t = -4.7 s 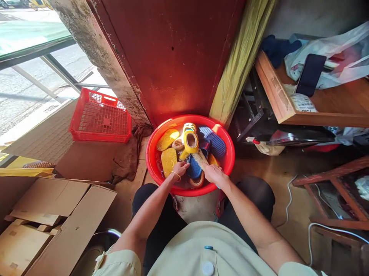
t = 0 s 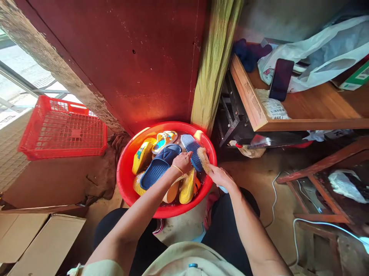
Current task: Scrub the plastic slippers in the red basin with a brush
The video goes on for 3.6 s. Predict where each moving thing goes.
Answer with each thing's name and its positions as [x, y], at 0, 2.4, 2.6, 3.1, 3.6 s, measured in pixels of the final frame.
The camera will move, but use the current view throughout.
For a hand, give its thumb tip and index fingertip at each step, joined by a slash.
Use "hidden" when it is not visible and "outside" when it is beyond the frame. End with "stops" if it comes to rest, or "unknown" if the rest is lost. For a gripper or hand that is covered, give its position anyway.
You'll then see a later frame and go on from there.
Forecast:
scrub brush with light blue handle: [206, 163] [187, 196] [212, 169] [188, 169] [186, 167]
yellow child's clog: [164, 141] [164, 141] [164, 141] [164, 141] [158, 136]
navy blue slipper: [193, 151] [166, 162] [183, 164] [188, 167] [188, 167]
left hand: [188, 165]/[192, 157] [156, 147]/[160, 146] [181, 148]/[183, 151] [161, 145]/[158, 142] [166, 147]/[158, 148]
right hand: [208, 172]/[206, 166] [199, 207]/[191, 195] [211, 181]/[210, 169] [196, 183]/[192, 172] [192, 180]/[188, 169]

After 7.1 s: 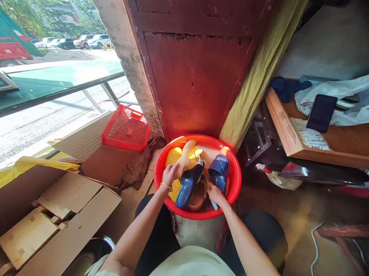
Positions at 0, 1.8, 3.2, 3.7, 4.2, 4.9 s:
scrub brush with light blue handle: [211, 196] [205, 191] [202, 162] [198, 169] [234, 183] [230, 182]
navy blue slipper: [190, 185] [190, 185] [190, 185] [190, 185] [190, 185] [204, 177]
beige plastic slipper: [184, 159] [197, 171] [188, 170] [185, 171] [183, 163] [182, 164]
left hand: [180, 164]/[179, 165] [192, 180]/[192, 175] [184, 177]/[189, 179] [184, 175]/[189, 179] [175, 166]/[172, 165] [184, 191]/[187, 178]
right hand: [209, 189]/[207, 182] [212, 208]/[205, 197] [201, 171]/[200, 164] [201, 184]/[199, 173] [233, 189]/[231, 184] [229, 191]/[228, 182]

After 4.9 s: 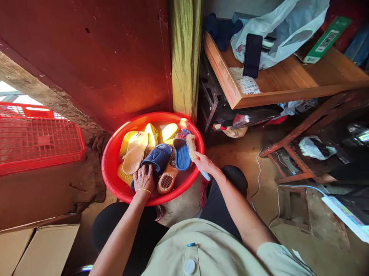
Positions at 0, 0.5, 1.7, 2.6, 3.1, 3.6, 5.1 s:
scrub brush with light blue handle: [193, 152] [191, 152] [182, 140] [182, 156] [186, 152] hidden [180, 146]
navy blue slipper: [154, 163] [139, 153] [124, 145] [141, 159] [138, 152] stops
navy blue slipper: [182, 151] [182, 151] [182, 151] [182, 151] [177, 164] [159, 160] [160, 163]
left hand: [152, 180]/[151, 166] [145, 170]/[145, 164] [144, 162]/[143, 158] [157, 166]/[154, 157] [179, 177]/[172, 161] [162, 171]/[156, 154] [159, 164]/[157, 161]
right hand: [194, 160]/[192, 153] [190, 162]/[189, 153] [184, 152]/[184, 143] [184, 167]/[182, 159] [189, 163]/[187, 157] unknown

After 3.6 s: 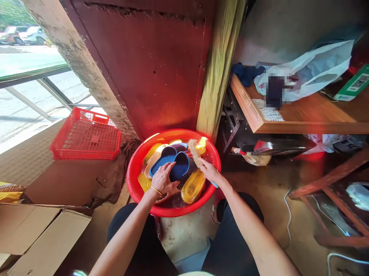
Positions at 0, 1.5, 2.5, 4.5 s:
navy blue slipper: [178, 167] [178, 171] [180, 164] [178, 159]
left hand: [176, 181]/[175, 163] [175, 173]/[174, 170] [179, 170]/[180, 164] [175, 173]/[177, 163]

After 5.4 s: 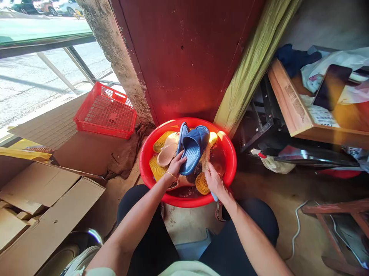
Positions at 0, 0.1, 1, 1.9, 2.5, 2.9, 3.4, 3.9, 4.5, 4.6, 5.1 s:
scrub brush with light blue handle: [207, 163] [202, 164] [210, 154] [189, 157] [208, 158] [207, 155] [209, 156] [205, 167] [201, 164] [198, 164] [214, 160]
navy blue slipper: [194, 149] [190, 146] [193, 154] [192, 152] [191, 150] [193, 150] [194, 151] [190, 148] [195, 155] [193, 155] [194, 162]
right hand: [206, 171]/[204, 165] [203, 177]/[202, 166] [210, 170]/[210, 159] [196, 174]/[192, 163] [210, 168]/[208, 163] [209, 168]/[206, 162] [210, 165]/[208, 159] [208, 178]/[203, 169] [200, 160]/[198, 155] [198, 165]/[194, 161] [216, 171]/[213, 162]

